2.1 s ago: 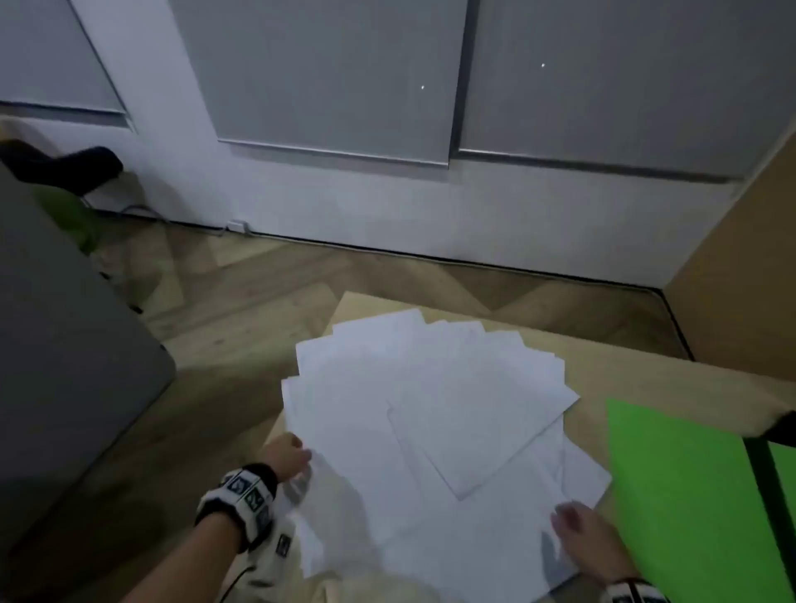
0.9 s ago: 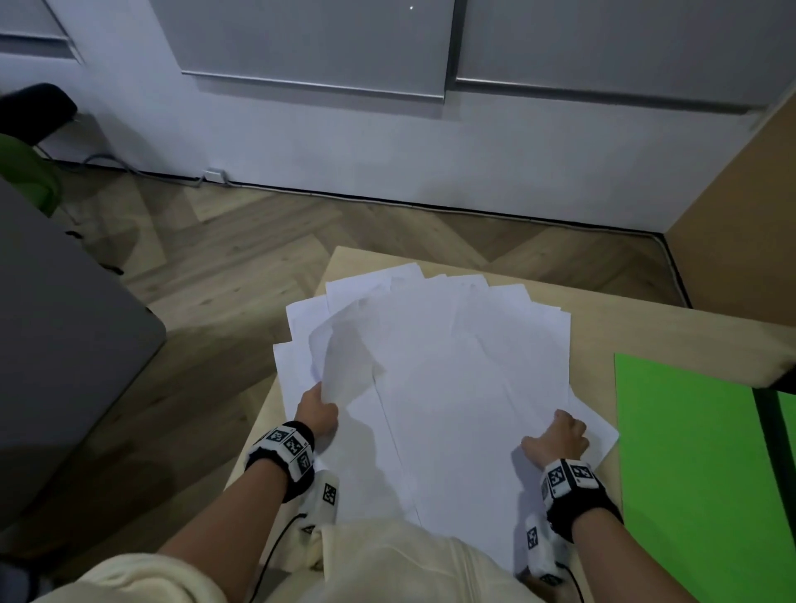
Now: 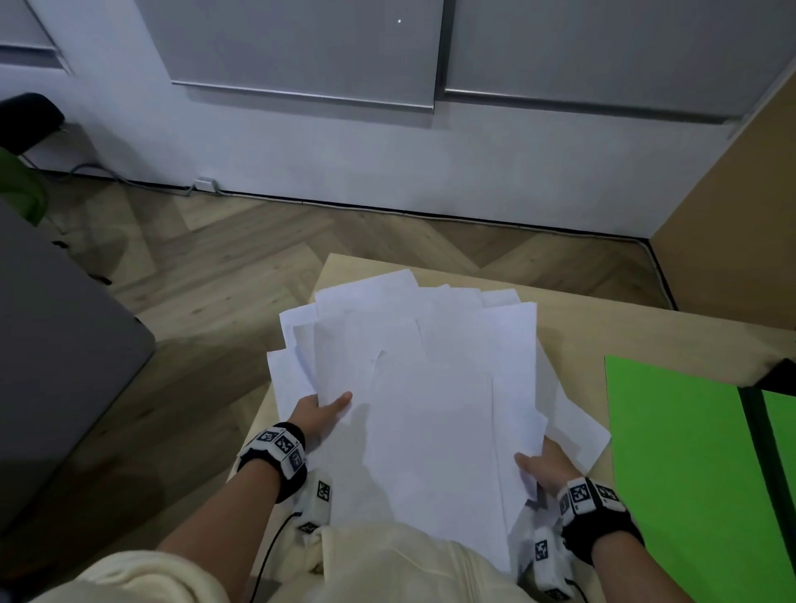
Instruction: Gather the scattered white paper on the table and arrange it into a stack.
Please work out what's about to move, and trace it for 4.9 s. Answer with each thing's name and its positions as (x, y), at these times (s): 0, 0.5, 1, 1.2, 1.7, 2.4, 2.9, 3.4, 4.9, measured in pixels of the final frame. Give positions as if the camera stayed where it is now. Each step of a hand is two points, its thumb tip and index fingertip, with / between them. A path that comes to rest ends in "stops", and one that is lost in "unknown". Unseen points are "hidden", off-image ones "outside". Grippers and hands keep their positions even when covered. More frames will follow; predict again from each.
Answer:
left hand: (353, 391)/(343, 402) (364, 407)/(356, 403) (361, 408)/(354, 410) (334, 407)/(329, 405) (350, 404)/(350, 402) (363, 408)/(367, 400) (369, 439)/(372, 423) (320, 383)/(315, 374) (327, 404)/(299, 391)
right hand: (516, 455)/(524, 440) (444, 438)/(462, 437) (543, 443)/(572, 437) (545, 424)/(548, 423) (534, 420)/(541, 410) (490, 416)/(523, 427) (497, 431)/(523, 426) (524, 450)/(552, 442) (527, 443)/(537, 435)

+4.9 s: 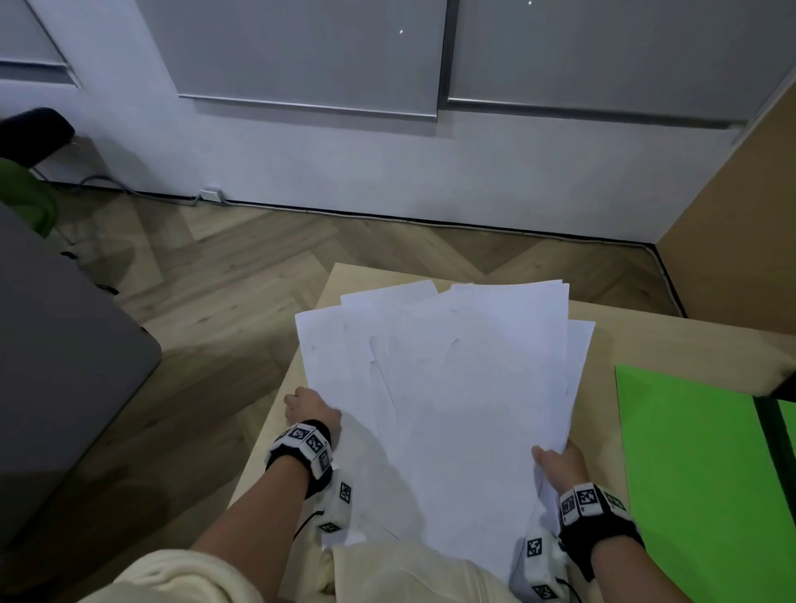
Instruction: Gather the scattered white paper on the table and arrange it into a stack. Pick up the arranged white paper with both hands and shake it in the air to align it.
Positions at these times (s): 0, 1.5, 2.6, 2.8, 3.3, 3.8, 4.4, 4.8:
white paper sheets: (445, 413) (436, 417) (442, 394) (474, 266) (481, 259) (461, 279) (454, 261) (449, 257)
left hand: (334, 416)/(306, 403) (375, 418)/(366, 394) (386, 402)/(374, 387) (393, 322)/(387, 307) (415, 316)/(411, 288) (411, 320)/(405, 287) (399, 316)/(393, 280) (407, 287)/(395, 263)
right hand: (539, 456)/(549, 447) (492, 443)/(505, 431) (491, 412)/(505, 403) (535, 339)/(546, 324) (541, 320)/(566, 307) (530, 322)/(546, 295) (526, 316)/(544, 291) (528, 329)/(533, 304)

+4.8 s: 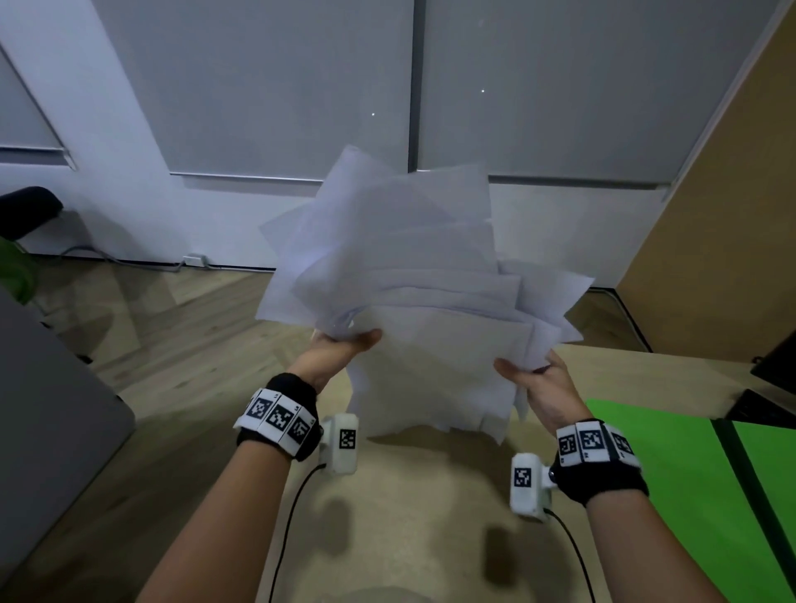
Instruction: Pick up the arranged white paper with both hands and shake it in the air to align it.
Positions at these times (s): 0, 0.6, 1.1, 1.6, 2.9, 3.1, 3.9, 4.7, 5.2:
white paper sheets: (423, 305) (439, 378) (422, 335) (421, 333) (423, 334) (423, 336) (435, 349) (457, 354) (471, 362)
left hand: (387, 332)/(376, 312) (389, 360)/(382, 340) (380, 339)/(357, 343) (377, 342)/(358, 333) (335, 299)/(360, 308) (358, 305)/(375, 306) (397, 342)/(385, 319) (389, 293)/(403, 324) (443, 298)/(426, 298)
right hand: (494, 362)/(499, 343) (507, 346)/(514, 336) (527, 339)/(524, 347) (481, 361)/(482, 349) (494, 353)/(502, 335) (479, 352)/(484, 329) (493, 365)/(498, 349) (499, 351)/(510, 335) (558, 304)/(541, 320)

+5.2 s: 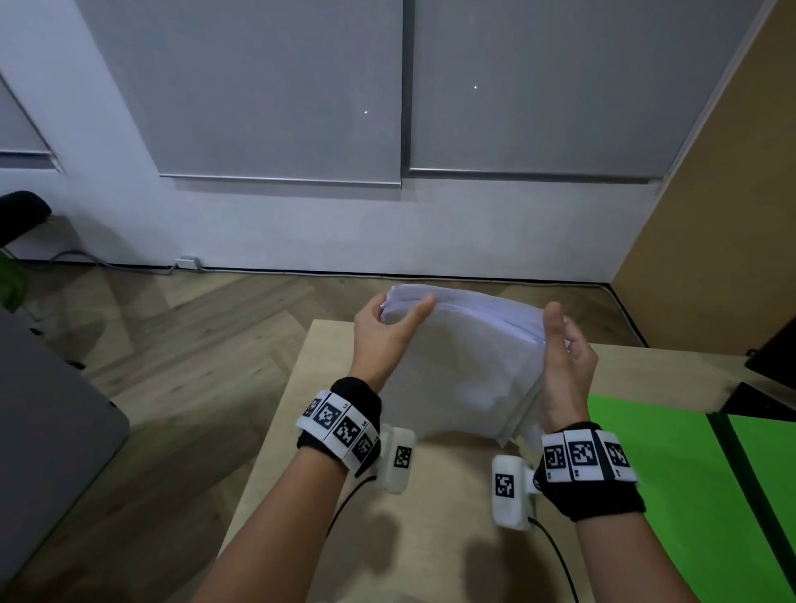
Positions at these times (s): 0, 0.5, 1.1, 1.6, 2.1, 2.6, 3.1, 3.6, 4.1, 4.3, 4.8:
white paper sheets: (464, 363) (454, 359) (450, 358) (443, 399) (434, 376) (441, 374) (434, 398) stops
left hand: (434, 299)/(418, 298) (424, 340)/(413, 318) (424, 330)/(424, 329) (389, 353)/(382, 356) (343, 379)/(346, 370) (364, 382)/(356, 360) (356, 348)/(334, 352) (362, 342)/(340, 350) (347, 355)/(344, 357) (362, 395)/(354, 376) (365, 417)/(359, 385)
right hand: (551, 302)/(534, 319) (517, 316)/(543, 278) (485, 337)/(499, 305) (492, 342)/(487, 340) (533, 363)/(528, 358) (500, 390)/(511, 389) (528, 371)/(520, 388) (529, 362)/(532, 374) (507, 391)/(517, 382) (507, 411)/(507, 412) (519, 452)/(515, 421)

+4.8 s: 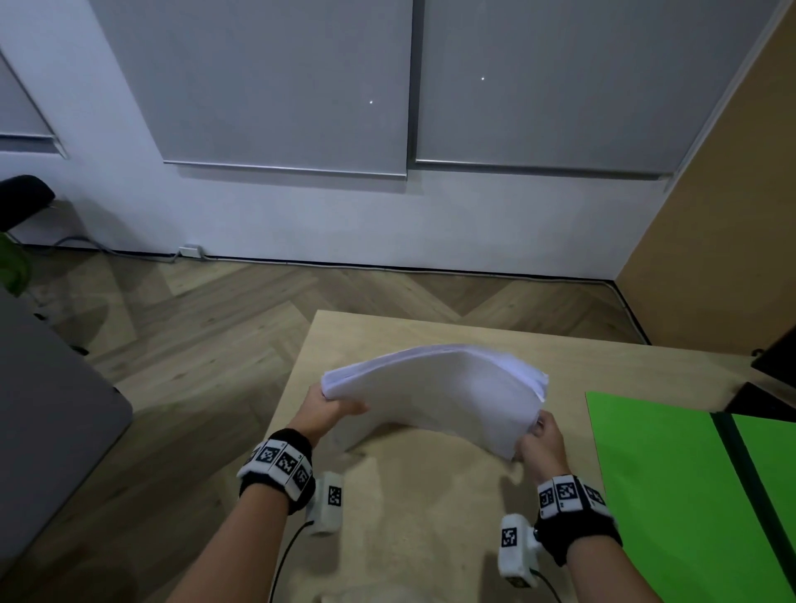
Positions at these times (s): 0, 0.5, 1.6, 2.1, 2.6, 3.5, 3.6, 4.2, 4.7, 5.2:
white paper sheets: (438, 394) (435, 392) (438, 404) (446, 380) (434, 408) (422, 425) (425, 428) (435, 377) (428, 383) (428, 374)
left hand: (368, 409)/(363, 376) (373, 393)/(368, 377) (369, 398)/(363, 374) (365, 381)/(367, 362) (337, 412)/(353, 398) (363, 354)/(366, 364) (375, 361)/(382, 349) (396, 350)/(406, 337) (393, 336)/(400, 321) (367, 309)/(395, 310)
right hand: (522, 448)/(518, 416) (521, 355)/(513, 379) (543, 374)/(541, 368) (518, 398)/(524, 383) (491, 421)/(502, 398) (474, 402)/(465, 390) (472, 386)/(463, 376) (484, 344)/(472, 338) (476, 346)/(475, 358) (479, 340)/(485, 363)

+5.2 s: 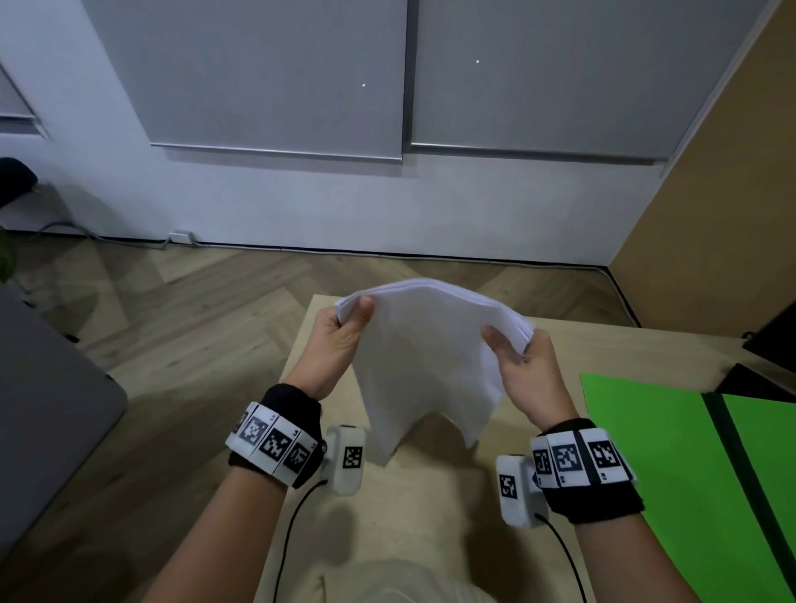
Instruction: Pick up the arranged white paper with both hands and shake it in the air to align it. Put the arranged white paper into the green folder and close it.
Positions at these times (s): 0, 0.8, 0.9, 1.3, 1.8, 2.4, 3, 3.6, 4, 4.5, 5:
white paper sheets: (430, 356) (434, 366) (444, 378) (498, 429) (719, 488) (737, 520) (662, 483) (649, 479) (649, 479) hidden hidden
green folder: (711, 487) (711, 487) (711, 487) (711, 487) (711, 487) outside outside outside outside outside (765, 470)
left hand: (368, 291)/(396, 292) (392, 378)/(393, 375) (397, 371)/(397, 373) (462, 401)/(460, 400) (583, 475)/(586, 469) (618, 457)/(602, 452) (555, 402)/(551, 404) (614, 411)/(599, 412) (655, 451)/(645, 446) (603, 480)/(566, 469) (522, 452)/(509, 447)
right hand: (480, 321)/(486, 345) (474, 368)/(474, 365) (490, 365)/(488, 350) (532, 434)/(531, 428) (780, 514)/(788, 517) outside (714, 491)/(711, 490) (657, 416)/(666, 402) (700, 437)/(684, 393) (734, 527)/(732, 533) (638, 482)/(633, 481)

